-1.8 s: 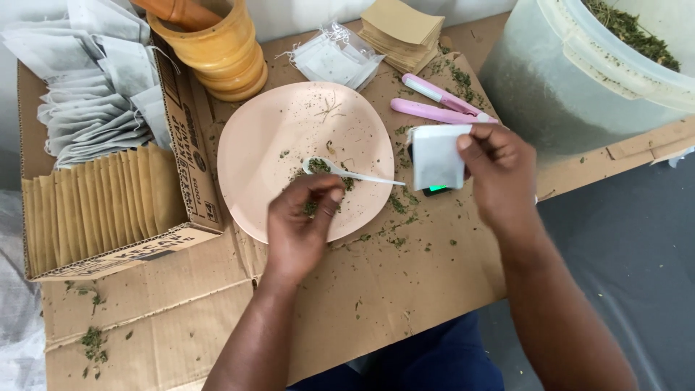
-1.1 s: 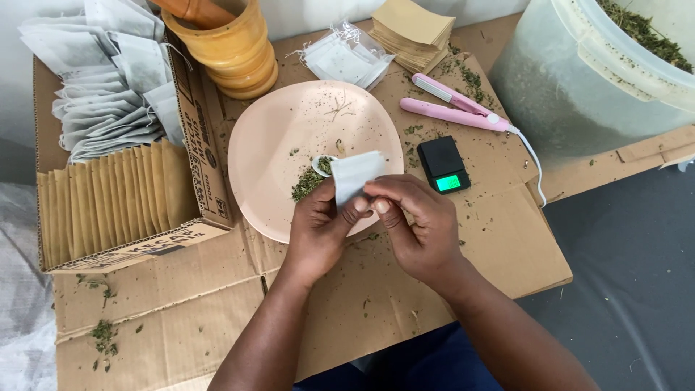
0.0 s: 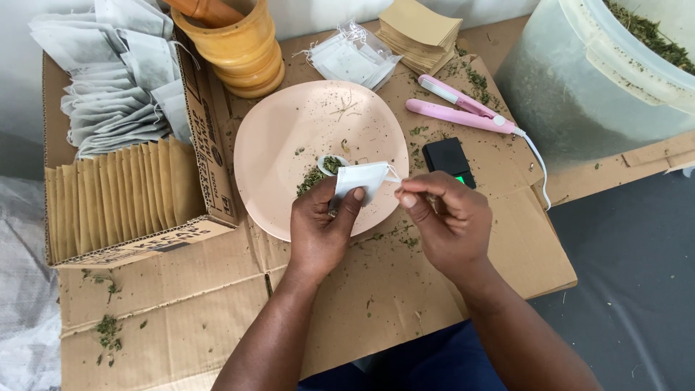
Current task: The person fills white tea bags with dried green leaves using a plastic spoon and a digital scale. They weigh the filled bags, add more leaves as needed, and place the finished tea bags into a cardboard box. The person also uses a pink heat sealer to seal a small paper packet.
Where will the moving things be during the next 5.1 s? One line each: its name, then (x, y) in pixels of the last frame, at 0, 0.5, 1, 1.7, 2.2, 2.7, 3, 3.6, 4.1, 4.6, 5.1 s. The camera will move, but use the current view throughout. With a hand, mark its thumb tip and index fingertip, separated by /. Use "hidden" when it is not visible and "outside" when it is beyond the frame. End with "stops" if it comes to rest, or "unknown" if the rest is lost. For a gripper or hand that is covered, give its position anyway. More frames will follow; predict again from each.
white tea bag: (362, 181) (362, 187) (367, 195) (374, 202) (414, 174) (457, 148) (450, 150) stops
left hand: (359, 189)/(363, 181) (353, 189)/(361, 186) (356, 192)/(361, 187) (370, 196)/(375, 190) (375, 206)/(377, 184) (373, 205)/(375, 186) (371, 205)/(374, 188) (370, 202)/(373, 185) (359, 194)/(361, 180) stops
right hand: (403, 193)/(402, 185) (384, 216)/(364, 210) (423, 174)/(415, 155) (391, 185)/(392, 175) (430, 159)/(440, 152) (467, 130)/(473, 126) (460, 133)/(464, 127) (470, 125)/(469, 120) (503, 119)/(490, 119) stops

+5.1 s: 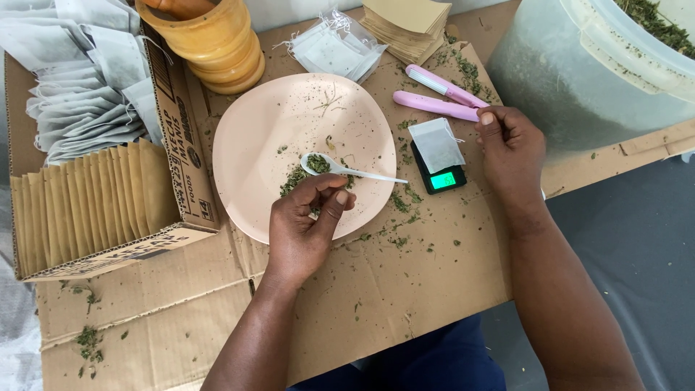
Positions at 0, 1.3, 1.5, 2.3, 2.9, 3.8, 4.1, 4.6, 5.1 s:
white tea bag: (437, 144) (437, 144) (437, 144) (437, 144) (437, 144) (437, 145) (439, 144) (400, 150) (294, 192)
left hand: (343, 193)/(347, 182) (343, 194)/(348, 183) (343, 193)/(347, 182) (345, 194)/(349, 183) (345, 195)/(350, 184) (343, 193)/(347, 182) (342, 192)/(346, 180) (336, 198)/(325, 163) (315, 186)/(323, 168)
right hand: (489, 112)/(478, 113) (487, 110)/(476, 112) (488, 112)/(477, 113) (487, 111)/(476, 112) (483, 113)/(474, 111) (451, 114)/(448, 103) (455, 116)/(453, 102) (422, 131)/(429, 113) (316, 175)/(308, 165)

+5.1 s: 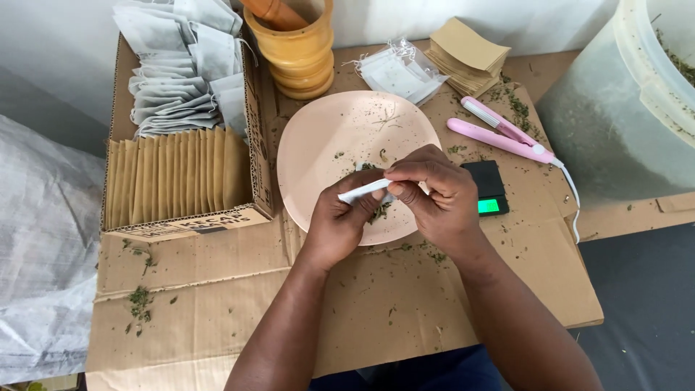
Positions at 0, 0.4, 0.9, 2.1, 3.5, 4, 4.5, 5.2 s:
white tea bag: (366, 191) (372, 187) (373, 185) (390, 187) (367, 193) (352, 185) (348, 184) (355, 188)
white plastic spoon: (393, 189) hidden hidden hidden (404, 184) (407, 180) (414, 162) (402, 176)
left hand: (383, 190)/(392, 175) (370, 193)/(380, 166) (358, 189)/(370, 147) (392, 217)/(397, 163) (365, 186)/(360, 171) (347, 174)/(340, 159) (342, 171)/(336, 158) (352, 181)/(350, 165)
right hand: (393, 178)/(388, 168) (395, 187)/(392, 173) (392, 197)/(392, 175) (397, 189)/(415, 156) (406, 190)/(404, 172) (410, 187)/(401, 176) (423, 163)/(418, 155) (406, 175)/(397, 175)

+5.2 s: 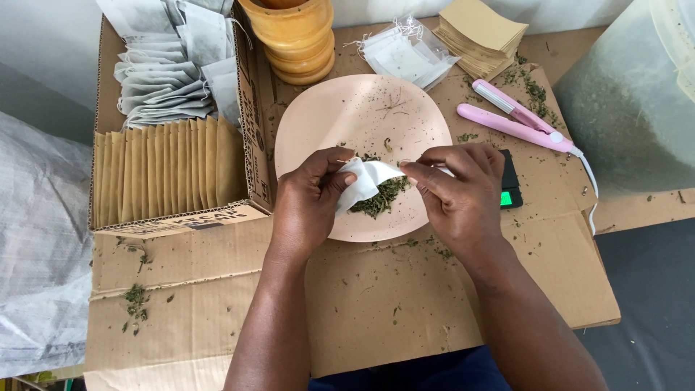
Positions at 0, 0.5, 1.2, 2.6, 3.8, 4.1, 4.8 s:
white tea bag: (356, 184) (360, 167) (372, 170) (364, 164) (351, 173) (332, 164) (312, 174)
left hand: (353, 176)/(350, 159) (346, 176)/(328, 137) (356, 181)/(347, 155) (344, 176)/(335, 152) (341, 189)/(342, 135) (345, 175)/(326, 127) (318, 169)/(323, 121)
right hand: (411, 170)/(401, 170) (423, 163)/(410, 159) (418, 168)/(406, 162) (424, 163)/(414, 151) (416, 170)/(406, 158) (427, 159)/(418, 150) (413, 179)/(413, 165)

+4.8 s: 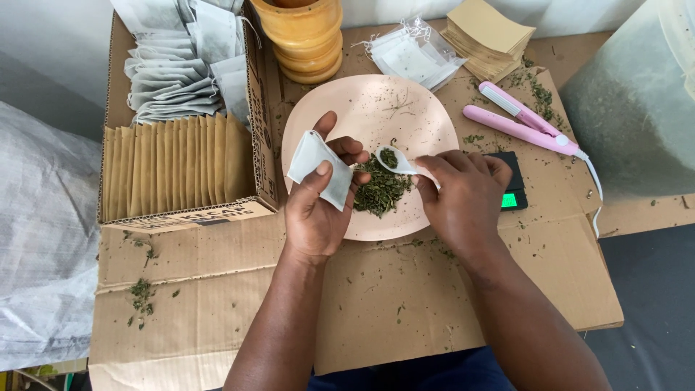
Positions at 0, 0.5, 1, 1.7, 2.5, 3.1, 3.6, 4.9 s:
white tea bag: (320, 171) (356, 171) (354, 177) (385, 215) (395, 201) (409, 186) (448, 165) (395, 183)
left hand: (327, 166)/(331, 118) (381, 190)/(355, 124) (376, 189)/(364, 126) (391, 221)/(425, 195) (406, 201)/(421, 195) (407, 213)/(415, 198) (415, 210)/(415, 171) (404, 183)/(403, 170)
right hand: (419, 178)/(419, 164) (371, 207)/(375, 181) (377, 205)/(379, 180) (413, 195)/(411, 161) (427, 179)/(423, 158) (440, 172)/(445, 151) (482, 156)/(497, 136) (550, 199)/(533, 188)

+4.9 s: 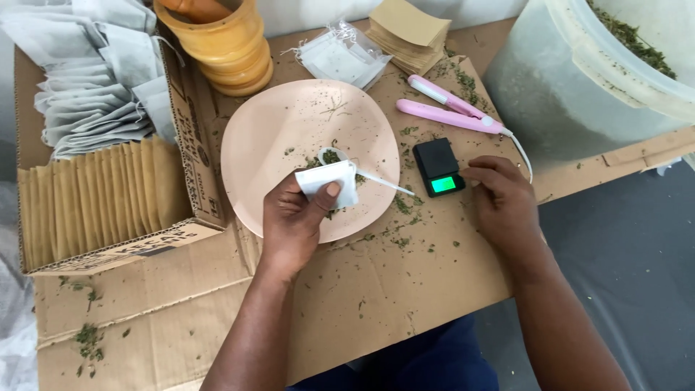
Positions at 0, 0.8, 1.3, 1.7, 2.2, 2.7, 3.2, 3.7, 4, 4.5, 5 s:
white tea bag: (329, 185) (331, 185) (331, 185) (332, 185) (333, 186) (332, 186) (332, 186) (332, 187) (333, 187) (339, 188) (343, 191)
left hand: (337, 183)/(336, 171) (337, 186)/(337, 173) (338, 185)/(338, 173) (338, 186)/(338, 174) (340, 186)/(340, 174) (339, 186)/(339, 174) (339, 186)/(339, 174) (340, 186)/(340, 174) (338, 187)/(340, 176) (347, 190)/(347, 180) (350, 191)/(349, 184)
right hand: (480, 178)/(463, 170) (476, 174)/(451, 161) (479, 171)/(450, 160) (477, 172)/(451, 160) (477, 173)/(451, 161) (482, 175)/(461, 162) (483, 170)/(462, 173) (480, 172)/(461, 176) (483, 173)/(461, 174) (424, 193)/(418, 177) (368, 197)/(372, 171)

